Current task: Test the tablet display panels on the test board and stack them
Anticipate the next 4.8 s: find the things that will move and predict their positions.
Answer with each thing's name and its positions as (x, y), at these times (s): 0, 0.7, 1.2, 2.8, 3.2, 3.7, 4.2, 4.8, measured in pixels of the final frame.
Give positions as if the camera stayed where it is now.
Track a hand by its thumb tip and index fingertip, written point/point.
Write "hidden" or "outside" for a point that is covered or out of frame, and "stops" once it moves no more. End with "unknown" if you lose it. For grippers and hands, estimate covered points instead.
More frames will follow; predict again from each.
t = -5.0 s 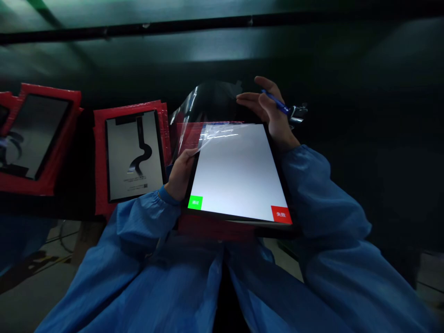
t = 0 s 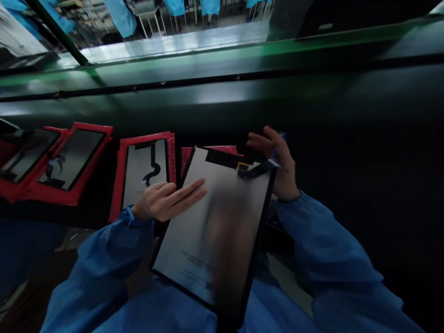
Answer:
tablet display panel: (215, 231) (215, 191) (215, 191) (209, 197) (145, 173) (141, 170) stops
red bubble-wrap sleeve: (208, 185) (208, 185) (208, 185) (208, 199) (148, 173) (141, 173) stops
blue pen: (275, 155) (266, 189) (252, 195) (262, 183) (269, 185) (272, 232) (241, 230) (258, 197)
orange test ribbon cable: hidden hidden hidden hidden (245, 176) (222, 186) (234, 187) (231, 187)
left hand: (191, 191)/(205, 189) (198, 184)/(212, 166) (226, 195)/(225, 196) (198, 180)/(187, 186) (128, 156)/(128, 157) (181, 160)/(182, 159) (216, 176)/(216, 170) (219, 171)/(213, 184)
right hand: (251, 159)/(266, 126) (236, 184)/(253, 180) (229, 191)/(244, 189) (245, 172)/(255, 171) (245, 173)/(257, 175) (242, 192)/(239, 184) (211, 213)/(221, 223) (241, 187)/(244, 188)

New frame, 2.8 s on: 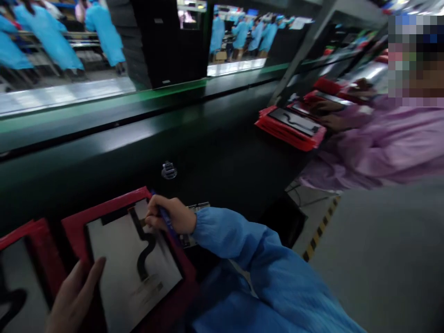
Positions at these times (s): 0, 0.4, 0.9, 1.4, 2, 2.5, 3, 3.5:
tablet display panel: (135, 264) outside outside stops
red bubble-wrap sleeve: (135, 268) outside outside stops
blue pen: (166, 220) (171, 219) (170, 284) (173, 281) (175, 231) (161, 227) stops
orange test ribbon cable: hidden (160, 217) (140, 245) (166, 224) (161, 229) (153, 225) (152, 222) (154, 227)
left hand: (108, 258)/(94, 279) outside (48, 264)/(59, 256) (131, 236)/(131, 226) (129, 229)/(133, 246) (129, 249)/(136, 237) (124, 237)/(133, 247) (132, 239)/(139, 248)
right hand: (146, 221)/(156, 213) (147, 221)/(159, 215) (134, 259)/(134, 246) (138, 289)/(154, 291) (157, 231)/(162, 229) (135, 238)/(151, 225) (133, 234)/(147, 223) (135, 235)/(149, 226)

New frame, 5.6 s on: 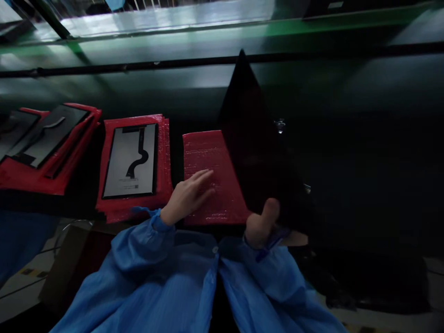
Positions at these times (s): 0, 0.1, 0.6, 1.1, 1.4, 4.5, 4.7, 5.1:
tablet display panel: (260, 153) (235, 136) (202, 139) (210, 145) (214, 149) (239, 169) (233, 168) (235, 176)
blue pen: (272, 243) (273, 232) (322, 203) (309, 200) (294, 196) (308, 106) (266, 116) (277, 108)
clear protective film: hidden (235, 136) (204, 138) (211, 144) (215, 148) (238, 157) (208, 130) (200, 123)
left hand: (215, 189)/(216, 173) (204, 164)/(209, 160) (175, 128)/(181, 128) unknown
right hand: (249, 196)/(260, 176) (263, 195)/(275, 178) (307, 183)/(302, 181) (301, 183)/(296, 182) (271, 174)/(278, 156) (256, 95)/(264, 93) (237, 142)/(251, 68) (257, 97)/(254, 79)

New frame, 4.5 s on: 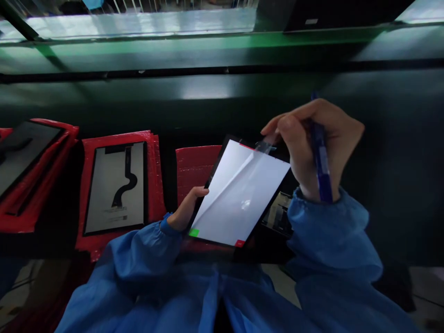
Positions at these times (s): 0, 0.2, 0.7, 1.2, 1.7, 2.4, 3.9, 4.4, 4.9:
tablet display panel: (237, 194) (231, 192) (233, 199) (237, 199) (237, 195) (232, 214) (216, 181) (214, 182) (221, 170)
blue pen: (320, 151) (267, 149) (275, 134) (267, 135) (262, 138) (255, 143) (315, 229) (314, 218) (301, 224)
clear protective film: (239, 190) (203, 157) (194, 146) (188, 150) (184, 151) (192, 168) (217, 182) (215, 182) (222, 172)
left hand: (207, 189)/(215, 197) (202, 183)/(209, 189) (200, 174)/(214, 174) (200, 174)/(214, 172) (198, 173)/(214, 171) (217, 186)/(218, 186) (187, 171)/(194, 174) (186, 170)/(192, 173) (191, 178)/(189, 175)
right hand: (258, 130)/(267, 128) (236, 171)/(250, 100) (255, 124)/(248, 102) (248, 124)/(242, 109) (242, 131)/(238, 117) (233, 142)/(229, 119) (303, 204)/(296, 200) (299, 202)/(290, 198) (259, 205)/(254, 195)

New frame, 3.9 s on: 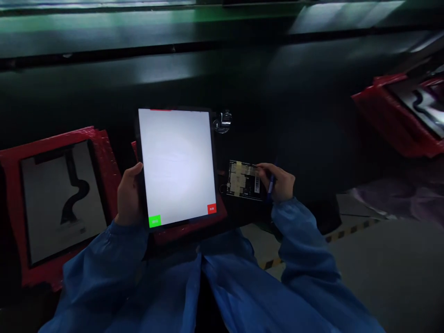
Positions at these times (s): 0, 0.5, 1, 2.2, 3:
tablet display panel: (178, 166) (176, 168) (175, 153) (178, 177) (180, 180)
blue pen: (271, 187) (269, 178) (250, 184) (256, 150) (218, 177)
orange test ribbon cable: (221, 172) (221, 172) hidden (216, 147) (201, 176)
clear protective film: (178, 166) (177, 168) (175, 154) hidden hidden
left hand: (143, 162)/(150, 164) (142, 162)/(149, 163) (147, 168)/(144, 166) (138, 179)/(160, 163) (197, 180)/(193, 184)
right hand: (259, 169)/(254, 167) (256, 168)/(250, 167) (213, 177)/(210, 170) (224, 148)/(240, 141) (195, 181)/(209, 174)

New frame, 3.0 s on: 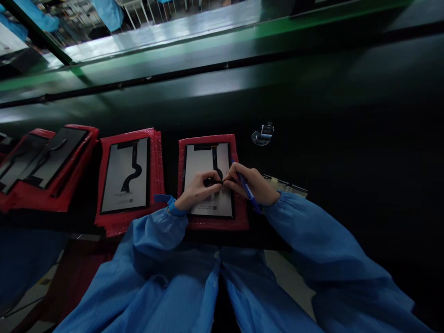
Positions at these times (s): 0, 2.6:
tablet display panel: (208, 180) (126, 185)
red bubble-wrap sleeve: (210, 183) (129, 188)
blue pen: (246, 186) (146, 182)
left hand: (224, 184)/(220, 187) (105, 178)/(115, 176)
right hand: (221, 184)/(236, 180) (135, 184)/(154, 155)

